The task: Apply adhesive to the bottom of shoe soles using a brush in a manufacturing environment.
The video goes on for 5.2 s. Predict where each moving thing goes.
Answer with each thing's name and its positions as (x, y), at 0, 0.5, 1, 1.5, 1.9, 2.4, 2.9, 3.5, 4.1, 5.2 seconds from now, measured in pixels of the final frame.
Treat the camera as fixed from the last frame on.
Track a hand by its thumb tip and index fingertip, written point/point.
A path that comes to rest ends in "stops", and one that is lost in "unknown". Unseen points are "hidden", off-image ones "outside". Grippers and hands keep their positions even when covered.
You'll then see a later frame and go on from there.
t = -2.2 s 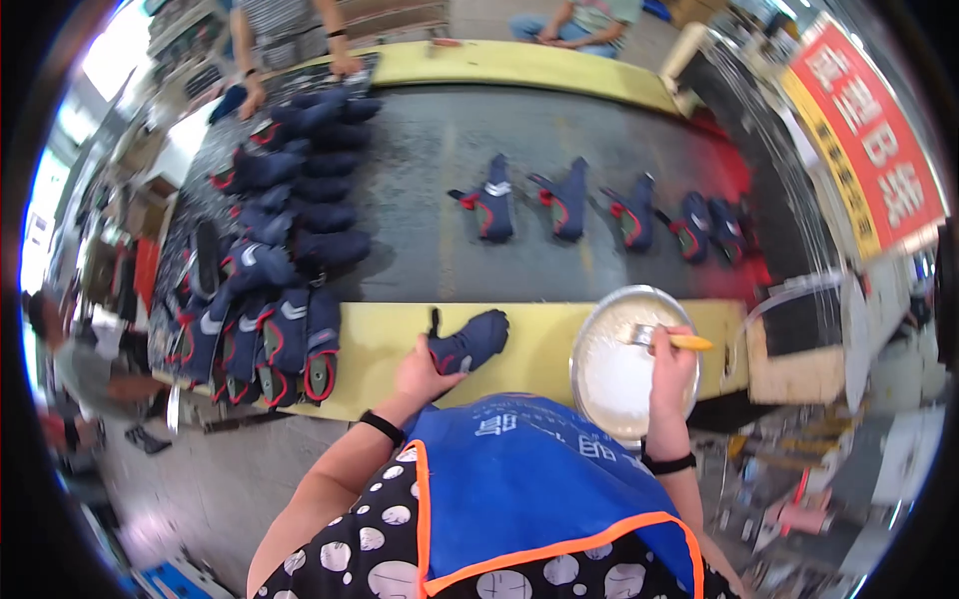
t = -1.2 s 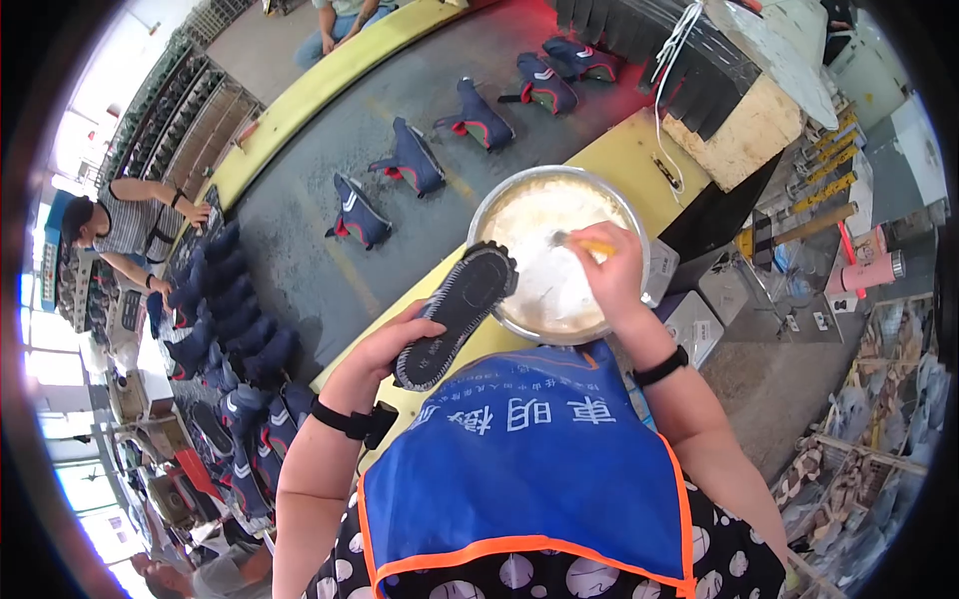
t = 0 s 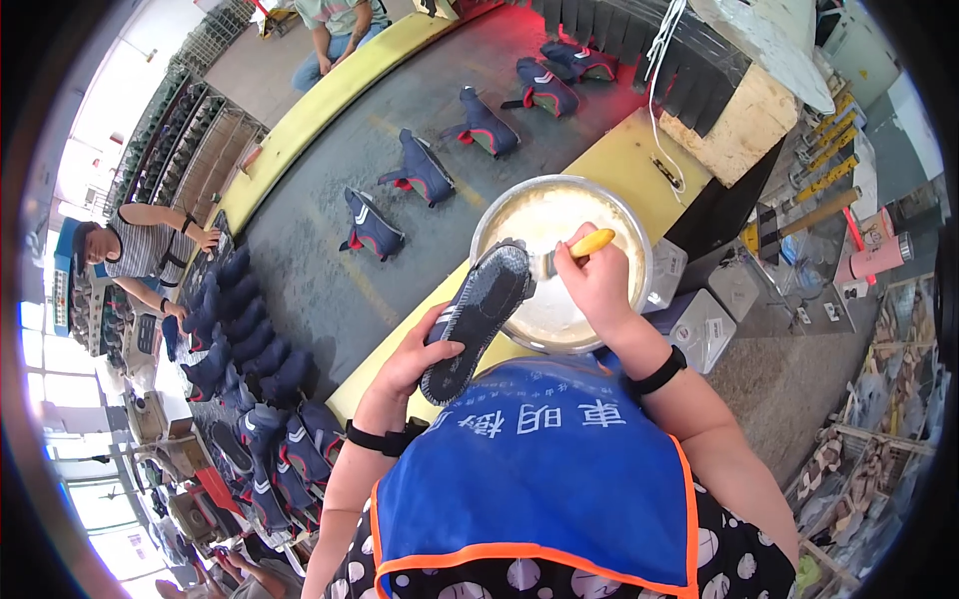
yellow-handled glue brush: (572, 252) (552, 269) (551, 241) (597, 208) (653, 217) (540, 135) (377, 214) (478, 139) (569, 137) (575, 253)
navy shoe with white chevrons: (477, 320) (477, 306) (470, 327) (380, 334) (343, 266) (361, 241) stops
navy shoe with red trim: (213, 375) (213, 375) (213, 375) (213, 375) (213, 375) (213, 375) (213, 375) (213, 375) (213, 375) (234, 339)
left hand: (460, 345)/(463, 307) (461, 331)/(460, 294) (449, 351)/(458, 313) (380, 342)/(377, 329) (363, 278)/(328, 277) (257, 498)/(282, 472) outside (345, 515)/(349, 505) (290, 467)/(291, 471) (248, 363)/(220, 356)
right hand: (555, 244)/(570, 254) (538, 263)/(553, 271) (539, 239)/(550, 241) (590, 200)/(595, 207) (650, 203)/(654, 212) (546, 103)/(538, 105) (371, 179)/(383, 187) (510, 106)/(482, 127) (585, 130)/(572, 136) (566, 241)/(570, 239)

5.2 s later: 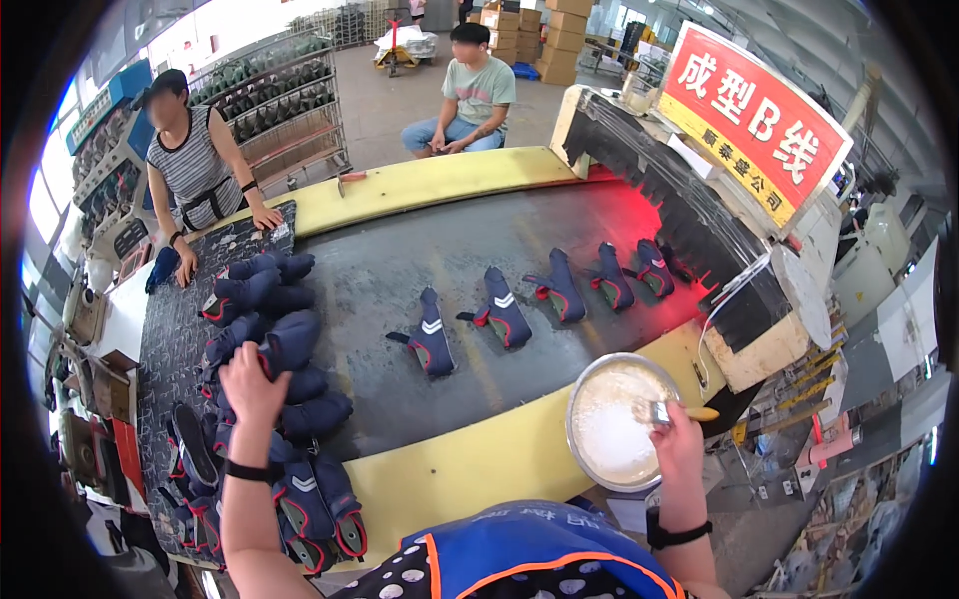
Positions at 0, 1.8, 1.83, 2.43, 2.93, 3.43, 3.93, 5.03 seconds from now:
yellow-handled glue brush: (674, 412) (660, 425) (659, 425) (656, 418) (639, 446) (679, 407) (639, 408) (639, 388)
navy shoe with red trim: (285, 344) (586, 455) (585, 455) (587, 450) (584, 435) (580, 445) (556, 437) (406, 331)
left hand: (285, 378)/(259, 351) (579, 451)/(573, 446) (578, 451)/(572, 448) (575, 461)/(570, 424) (573, 448)/(564, 409) (565, 458)/(565, 419) (543, 456)/(540, 415) (268, 281)/(244, 278)
right hand: (673, 403)/(671, 402) (648, 428)/(651, 424) (650, 425)/(654, 421) (649, 413)/(652, 418) (630, 439)/(632, 444) (664, 397)/(668, 403) (629, 403)/(632, 409) (629, 381)/(631, 387)

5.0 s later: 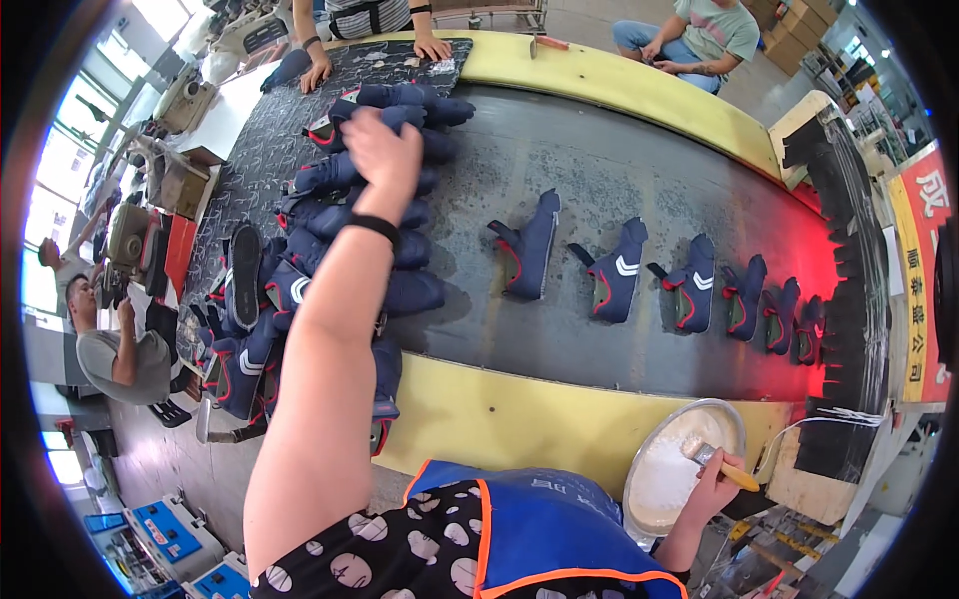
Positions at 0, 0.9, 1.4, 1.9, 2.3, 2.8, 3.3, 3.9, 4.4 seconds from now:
yellow-handled glue brush: (721, 466) (704, 487) (681, 473) (701, 484) (704, 511) (696, 517) (705, 502) (686, 516) (721, 507)
navy shoe with red trim: (375, 124) (507, 364) (524, 398) (567, 411) (631, 486) (630, 498) (633, 491) (644, 474) (626, 484)
left hand: (404, 125)/(373, 113) (471, 325)/(469, 331) (504, 436)/(482, 386) (534, 431)/(540, 420) (614, 492)/(608, 482) (616, 499)/(609, 490) (609, 505)/(617, 473) (616, 500)/(630, 453) (602, 492)/(612, 469)
right hand: (718, 453)/(716, 459) (701, 477)/(703, 481) (674, 468)/(679, 473) (696, 479)/(701, 480) (696, 506)/(703, 505) (691, 513)/(697, 510) (704, 496)/(702, 500) (691, 506)/(685, 515) (715, 497)/(719, 497)

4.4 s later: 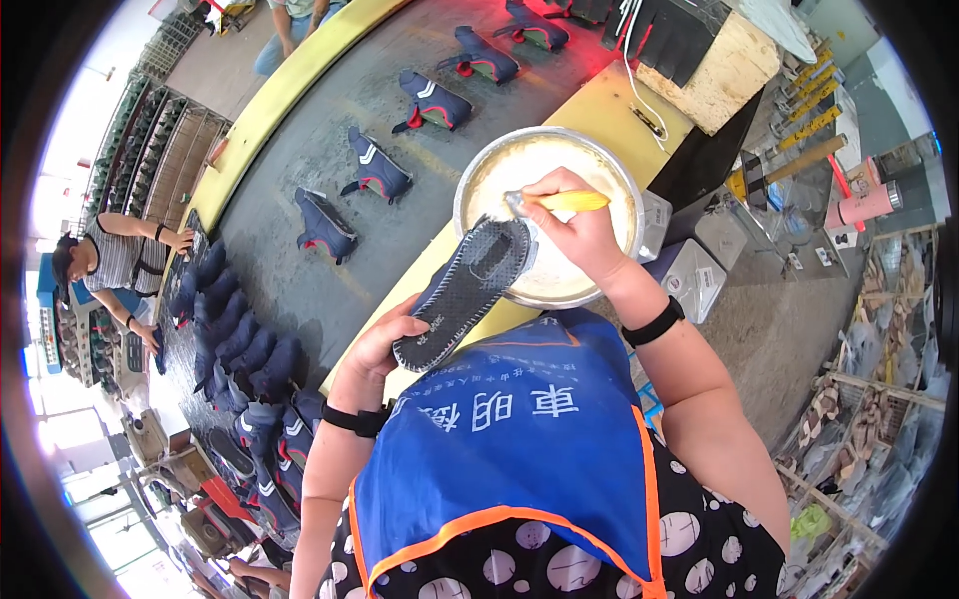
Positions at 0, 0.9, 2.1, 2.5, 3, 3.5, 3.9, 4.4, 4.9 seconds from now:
yellow-handled glue brush: (556, 201) (625, 181) (554, 177) (567, 194) (584, 220) (580, 201) (591, 204) (546, 270) (549, 238)
navy shoe with red trim: (462, 294) (297, 286) (303, 256) stops
navy shoe with red trim: hidden (245, 404) (226, 389) (368, 339) (399, 334) (395, 339) (411, 304) (476, 294) (472, 308)
left hand: (422, 324)/(448, 297) (309, 293)/(298, 306) (218, 389)/(210, 399) (335, 328)/(338, 337) (417, 360)/(370, 330) (418, 369)/(366, 360) (394, 335)/(389, 298) (460, 309)/(472, 281) (442, 320)/(465, 297)
right hand: (527, 204)/(535, 198) (605, 177)/(611, 181) (536, 176)/(540, 175) (550, 191)/(556, 185) (571, 222)/(581, 218) (556, 208)/(567, 201) (570, 209)/(581, 202) (538, 272)/(533, 263) (531, 243)/(534, 233)

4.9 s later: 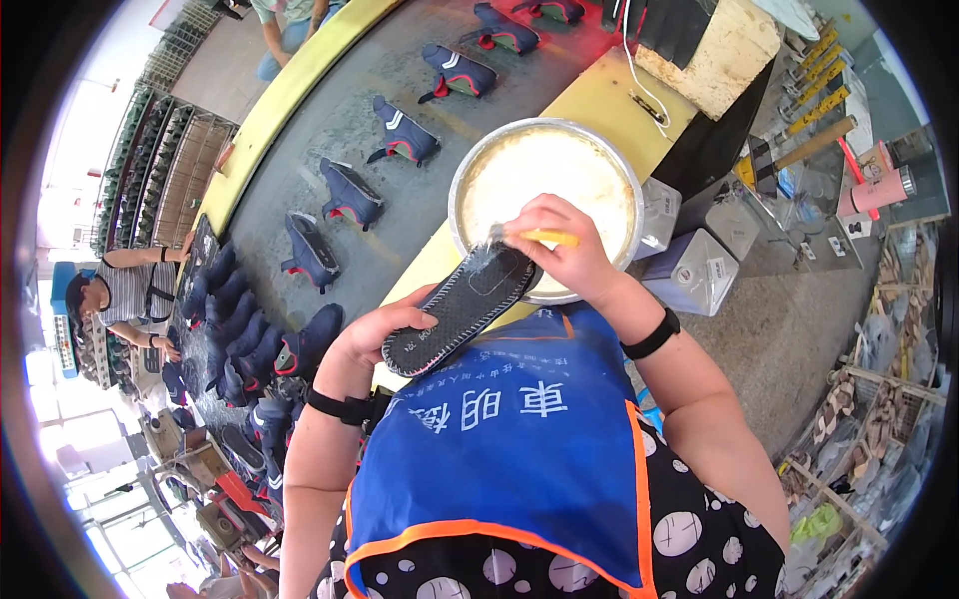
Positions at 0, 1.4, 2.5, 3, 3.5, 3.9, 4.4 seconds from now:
yellow-handled glue brush: (535, 235) (556, 191) (572, 185) (573, 187) (534, 204) (597, 225) (567, 209)
navy shoe with red trim: (462, 307) (453, 296) (289, 281) (280, 276) (294, 263) stops
navy shoe with red trim: (310, 341) (310, 341) (310, 341) (310, 341) (348, 314) (381, 304) (414, 312)
left hand: (430, 319)/(458, 295) (441, 327)/(440, 264) (312, 287)/(304, 285) (323, 286)/(293, 289) (343, 343)/(319, 317) (371, 315)/(366, 293) (426, 353)/(396, 320)
right hand: (517, 241)/(520, 230) (530, 187)/(544, 191) (555, 176)/(562, 183) (559, 176)/(567, 188) (517, 194)/(526, 200) (580, 218)/(591, 221) (552, 219)/(565, 214)

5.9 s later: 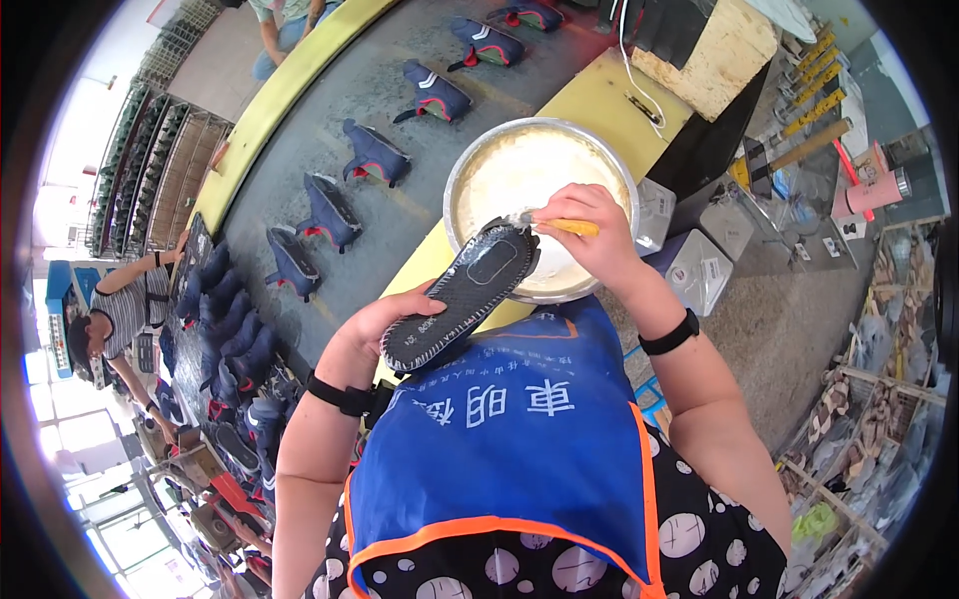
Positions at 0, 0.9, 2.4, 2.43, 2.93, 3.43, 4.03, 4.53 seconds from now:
yellow-handled glue brush: (551, 223) (530, 207) (525, 217) (518, 219) (569, 152) (487, 144) (501, 160) (522, 165)
navy shoe with red trim: (460, 297) (422, 288) (436, 272) (422, 274) (377, 326) (302, 303) (284, 282) (294, 295)
left hand: (439, 306)/(466, 289) (430, 316)/(433, 256) (420, 300)/(416, 254) (415, 298)/(411, 255) (416, 355)/(367, 332) (323, 322)/(313, 321) (318, 293)/(284, 301) (361, 321)/(330, 325)
right hand: (537, 233)/(539, 225) (512, 203)/(525, 213) (504, 221)/(520, 226) (497, 228)/(514, 231) (550, 146)/(558, 154) (467, 144)/(478, 151) (490, 156)/(498, 162) (508, 160)/(513, 167)

